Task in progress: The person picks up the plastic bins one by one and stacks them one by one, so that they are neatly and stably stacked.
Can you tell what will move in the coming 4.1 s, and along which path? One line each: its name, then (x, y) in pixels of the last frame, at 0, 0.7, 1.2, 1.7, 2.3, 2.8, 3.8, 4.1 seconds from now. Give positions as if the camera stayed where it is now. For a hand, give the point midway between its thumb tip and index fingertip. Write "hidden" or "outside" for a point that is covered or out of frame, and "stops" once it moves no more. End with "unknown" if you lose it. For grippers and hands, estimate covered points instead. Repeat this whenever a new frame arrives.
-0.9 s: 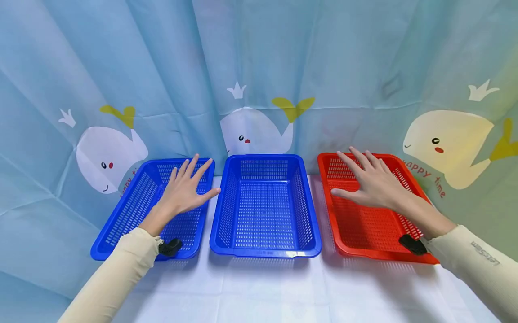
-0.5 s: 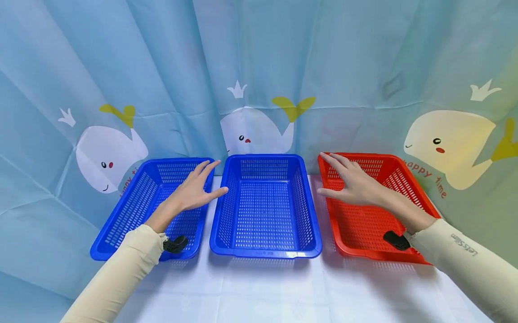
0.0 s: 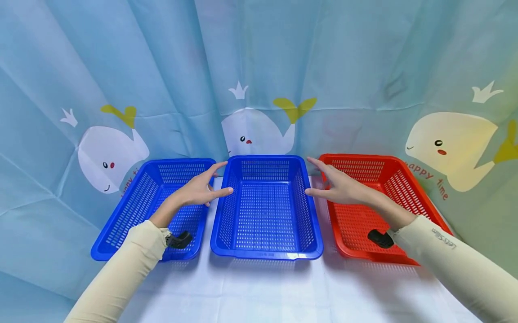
blue plastic basket: (265, 210) (265, 210) (266, 210) (265, 210) (266, 210) (267, 209) (265, 194) (265, 193)
left hand: (239, 176) (238, 190) (236, 196) (236, 196) (236, 196) (236, 195) (226, 179) (226, 179)
right hand: (317, 175) (315, 193) (316, 199) (316, 199) (316, 199) (319, 198) (324, 180) (322, 179)

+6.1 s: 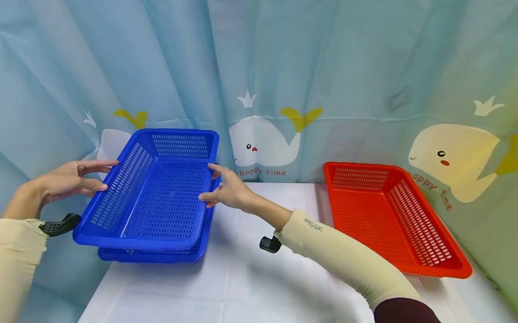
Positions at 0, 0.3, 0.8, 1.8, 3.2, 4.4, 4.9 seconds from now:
blue plastic basket: (159, 193) (162, 199) (165, 208) (169, 213) (170, 215) stops
blue plastic basket: (154, 255) (154, 255) (154, 255) (154, 255) (154, 255) (170, 216) (174, 217)
left hand: (123, 176) (128, 183) (135, 194) (141, 199) (140, 196) (141, 199) (145, 201)
right hand: (214, 181) (214, 187) (216, 196) (218, 201) (220, 198) (220, 200) (224, 202)

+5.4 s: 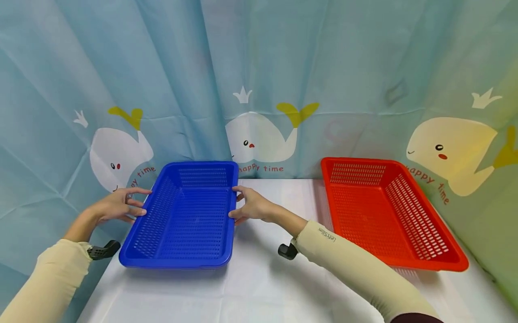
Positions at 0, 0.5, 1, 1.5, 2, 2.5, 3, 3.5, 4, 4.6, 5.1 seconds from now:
blue plastic basket: (189, 216) (217, 216) (242, 214) (261, 214) stops
blue plastic basket: (189, 218) (217, 218) (241, 216) (261, 216) (262, 217) (263, 217) (263, 217) (263, 217) (263, 217) (263, 217) hidden
left hand: (160, 203) (186, 201) (210, 200) (228, 200) (229, 200) (230, 193) (229, 171) (227, 164) (244, 155) (298, 147) (332, 152)
right hand: (240, 202) (268, 203) (294, 201) (313, 201) (314, 201) (314, 194) (337, 174) (375, 173) (404, 175) (422, 165) (427, 163)

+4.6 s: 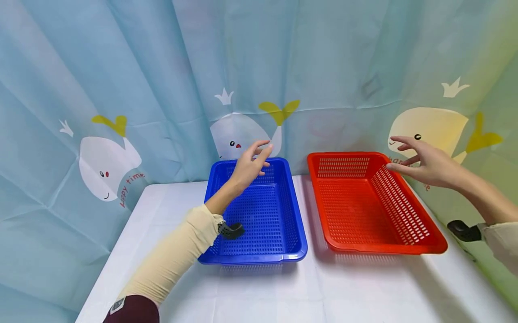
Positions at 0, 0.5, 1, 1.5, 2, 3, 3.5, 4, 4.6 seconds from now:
red plastic basket: (364, 203) (364, 203) (364, 203) (364, 201) (363, 201) (363, 201) (366, 197) (378, 180) (381, 176)
left hand: (281, 144) (314, 148) (324, 158) (330, 177) (329, 184) (327, 185) (332, 178) (340, 161) (339, 158)
right hand: (400, 155) (405, 153) (405, 164) (409, 185) (409, 185) (409, 185) (415, 182) (434, 162) (437, 159)

